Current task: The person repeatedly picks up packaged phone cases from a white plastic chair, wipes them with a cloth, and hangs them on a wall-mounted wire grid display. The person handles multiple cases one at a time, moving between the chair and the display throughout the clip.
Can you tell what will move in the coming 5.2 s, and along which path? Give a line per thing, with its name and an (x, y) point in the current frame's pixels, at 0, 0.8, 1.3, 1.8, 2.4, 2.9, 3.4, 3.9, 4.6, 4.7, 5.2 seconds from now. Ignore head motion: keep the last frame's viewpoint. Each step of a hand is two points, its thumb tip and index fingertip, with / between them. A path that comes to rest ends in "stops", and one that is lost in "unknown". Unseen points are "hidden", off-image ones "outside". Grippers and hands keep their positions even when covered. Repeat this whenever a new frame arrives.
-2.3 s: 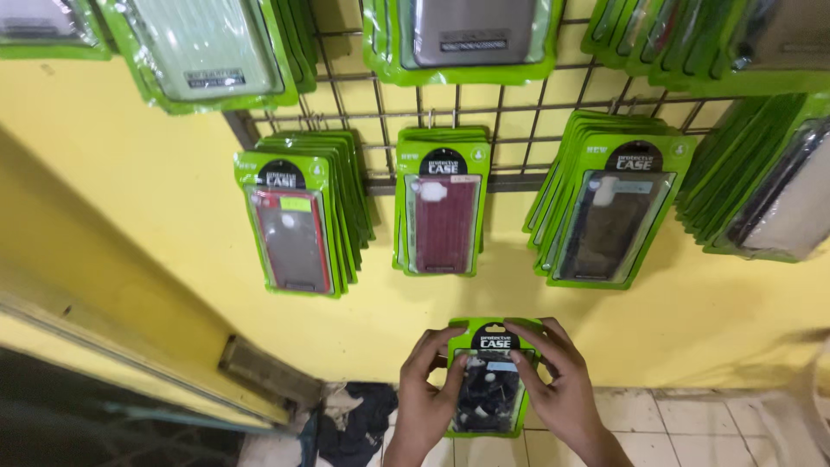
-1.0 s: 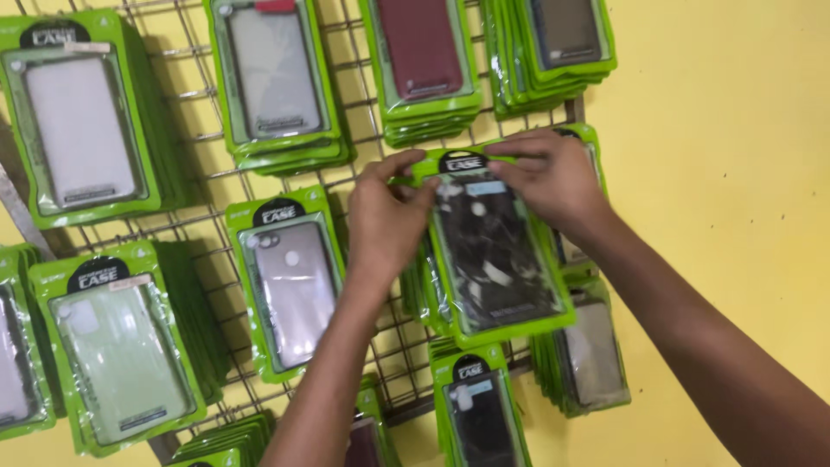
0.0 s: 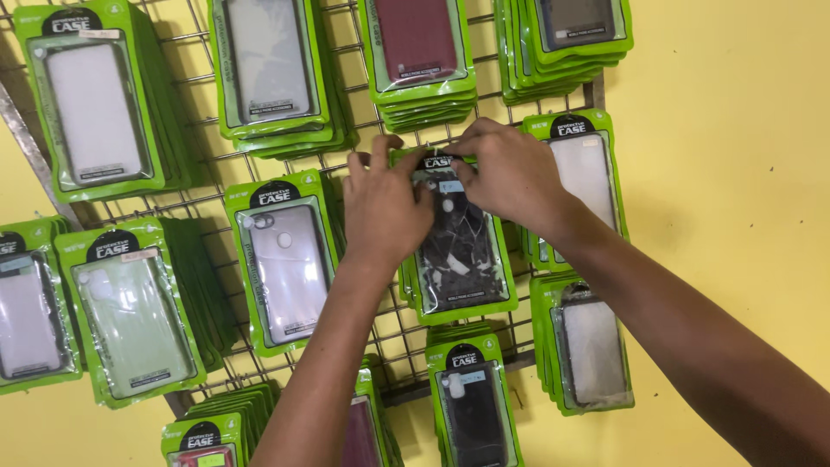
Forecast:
black marbled phone case in green package: (456, 237) (461, 242) (421, 281) hidden hidden hidden hidden hidden hidden hidden hidden
left hand: (424, 192)/(422, 153) (427, 201)/(419, 160) outside outside outside outside outside outside outside outside outside
right hand: (458, 167)/(454, 154) (479, 178)/(473, 156) outside outside outside outside outside outside outside outside outside

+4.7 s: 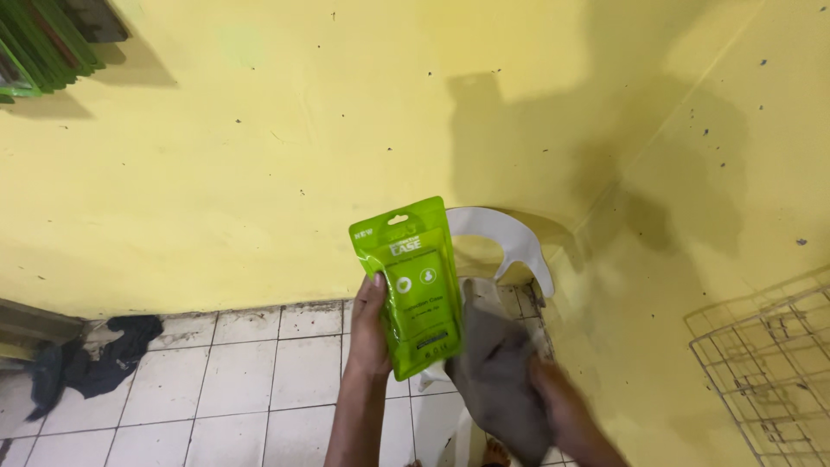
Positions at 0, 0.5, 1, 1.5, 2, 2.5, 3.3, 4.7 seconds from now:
red Manchester United phone case in green package: (411, 288) (431, 302) (400, 379) (388, 306) (469, 377) (468, 359) (310, 384) outside
gray-brown cloth: (499, 376) (461, 351) (395, 289) (385, 384) (506, 321) (488, 281) (381, 292) hidden
left hand: (382, 275)/(397, 252) (412, 315)/(448, 294) (361, 333)/(408, 307) (339, 303)/(402, 277) (461, 374)/(471, 353) (460, 357)/(457, 348) (305, 383)/(305, 368) outside
right hand: (543, 360)/(518, 353) (427, 398)/(443, 350) (365, 322)/(377, 274) (371, 455)/(372, 403) (528, 313)/(502, 314) (488, 298)/(479, 294) (299, 359)/(311, 347) outside

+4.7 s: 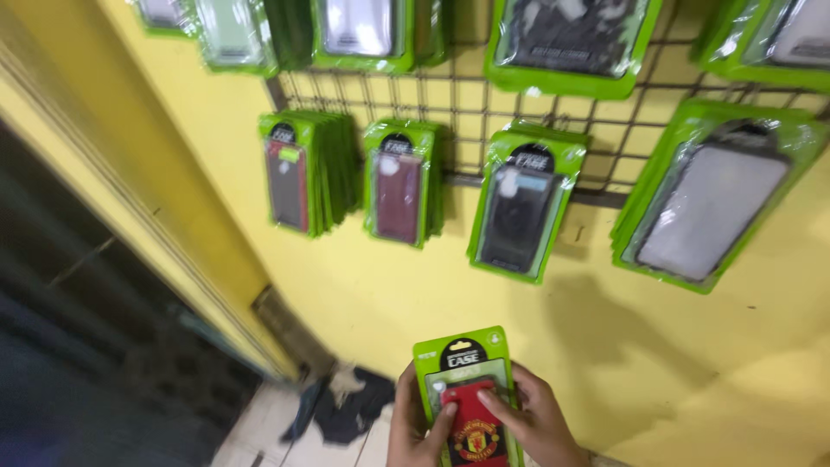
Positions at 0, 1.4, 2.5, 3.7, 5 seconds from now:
red Manchester United phone case in green package: (469, 413) outside outside outside outside
left hand: (454, 407)/(428, 356) outside outside outside outside
right hand: (479, 394)/(474, 366) outside outside outside outside

